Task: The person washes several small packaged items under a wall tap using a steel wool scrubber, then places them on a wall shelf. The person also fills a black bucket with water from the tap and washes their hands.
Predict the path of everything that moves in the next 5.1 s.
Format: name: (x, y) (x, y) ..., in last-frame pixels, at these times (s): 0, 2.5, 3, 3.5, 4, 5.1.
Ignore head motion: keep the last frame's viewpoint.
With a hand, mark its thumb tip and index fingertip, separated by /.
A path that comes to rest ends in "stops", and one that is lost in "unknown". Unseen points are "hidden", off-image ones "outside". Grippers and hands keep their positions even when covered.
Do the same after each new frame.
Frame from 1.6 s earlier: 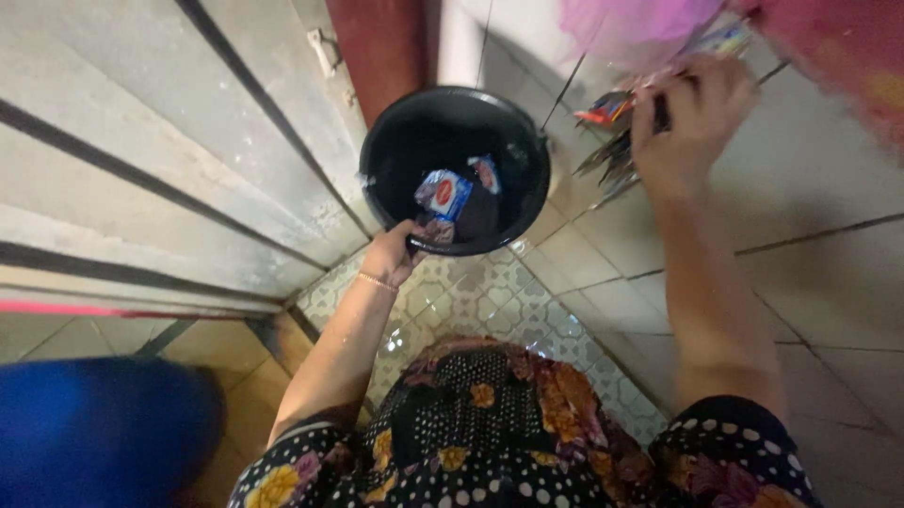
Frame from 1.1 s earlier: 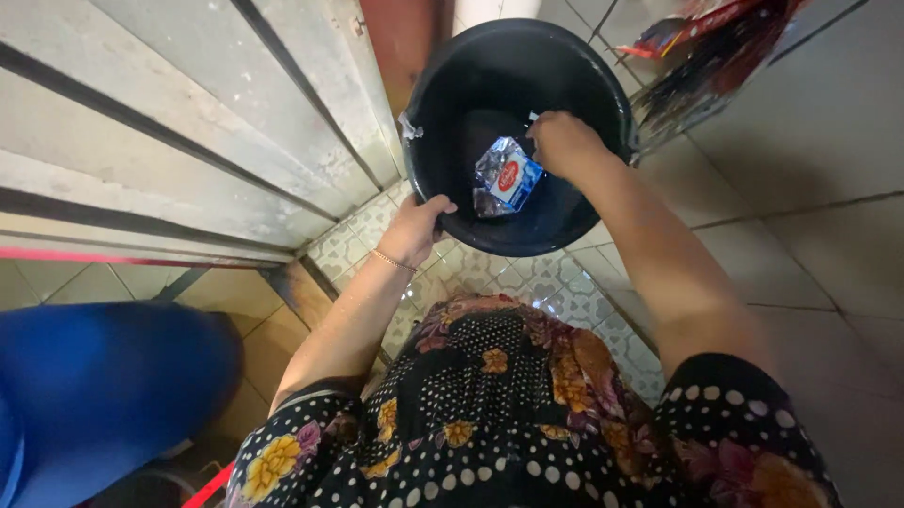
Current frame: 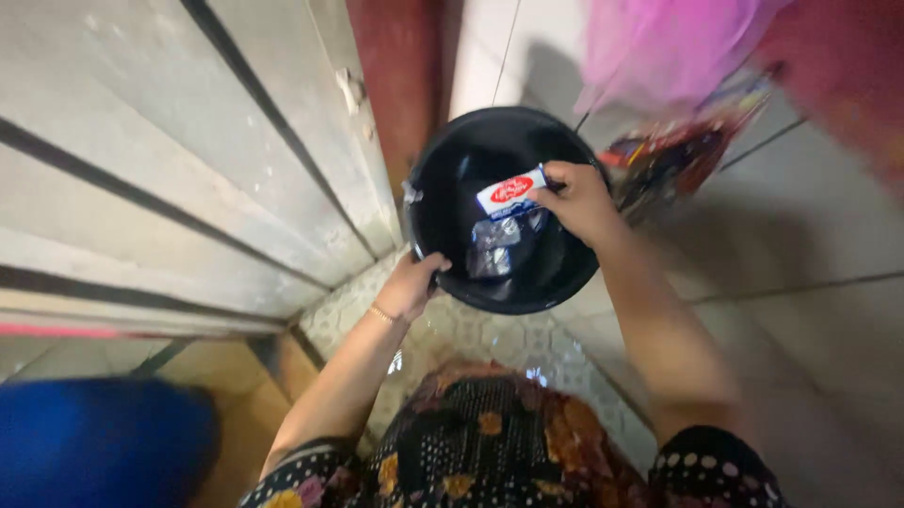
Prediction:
black plastic bucket: (508, 209) (499, 160) (490, 186) (498, 212) (508, 228) (480, 240)
silver foil sachet wrapper: (493, 247) (494, 214) (485, 228) (488, 244) (478, 254) (477, 272)
left hand: (447, 259)/(447, 254) (445, 225)/(446, 223) (437, 248)/(436, 237) (436, 275)/(432, 263) (443, 285)/(438, 265) (420, 289)/(420, 280)

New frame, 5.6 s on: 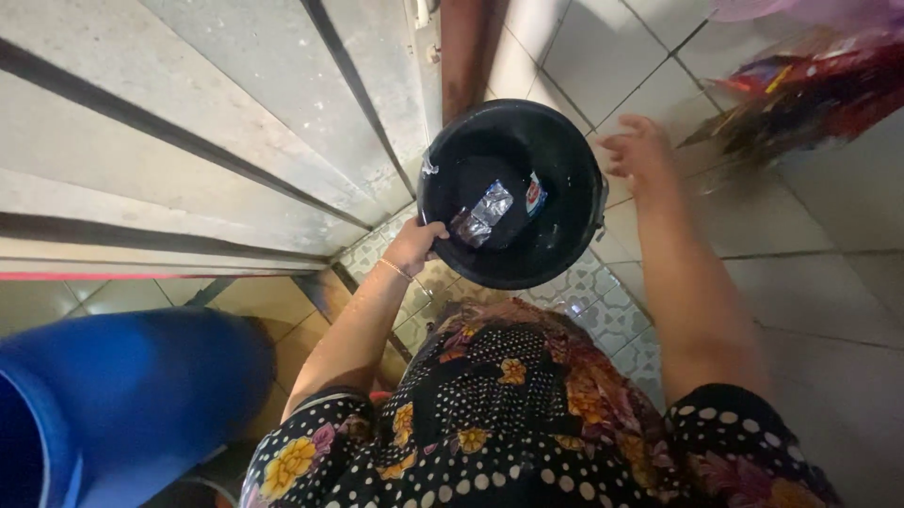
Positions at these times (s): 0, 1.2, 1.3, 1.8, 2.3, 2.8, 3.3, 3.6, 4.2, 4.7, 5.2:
black plastic bucket: (511, 193) (481, 214) (477, 209) (480, 208) (487, 188) stops
silver foil sachet wrapper: (483, 214) (474, 237) (469, 226) (487, 228) (480, 211) (485, 204) stops
left hand: (443, 232)/(447, 226) (440, 235)/(439, 239) (439, 229)/(436, 229) (442, 230)/(436, 223) (445, 227)/(441, 219) (469, 227)/(467, 218) (554, 229)/(563, 221) (663, 252)/(674, 238) outside outside outside
right hand: (608, 137)/(620, 119) (515, 163)/(506, 141) (494, 175)/(484, 156) (481, 201)/(473, 205) (477, 194)/(471, 185) (512, 211)/(519, 206) (629, 259)/(628, 254) (711, 287)/(707, 280) (835, 309)/(825, 301) (844, 289)/(841, 283) (821, 311)/(813, 300)

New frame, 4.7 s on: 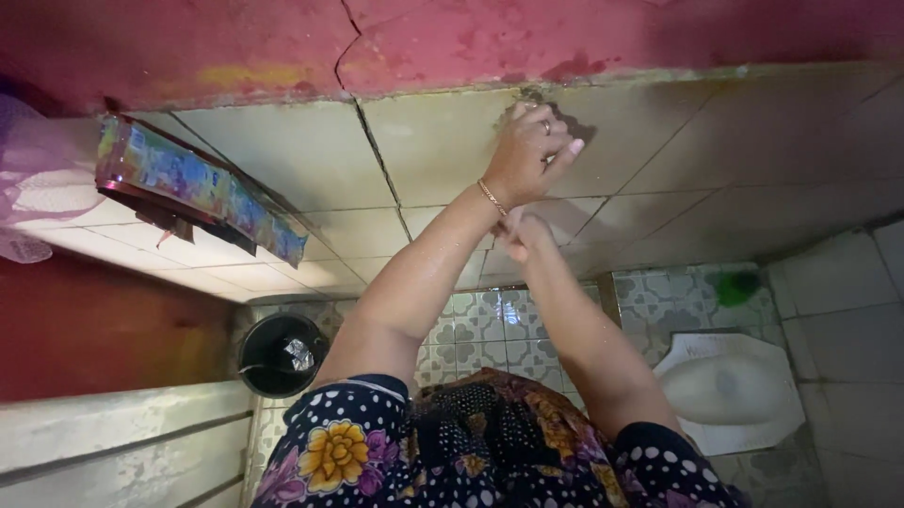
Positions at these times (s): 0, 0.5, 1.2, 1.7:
blue tap with white handle: (554, 141) (551, 148) (554, 130) (527, 137)
left hand: (578, 144)/(563, 152) (569, 157)/(568, 146) (576, 138)/(575, 126) (515, 190)/(518, 154)
right hand: (500, 205)/(496, 202) (520, 217)/(511, 215) (523, 217)/(523, 212) (496, 254)/(516, 223)

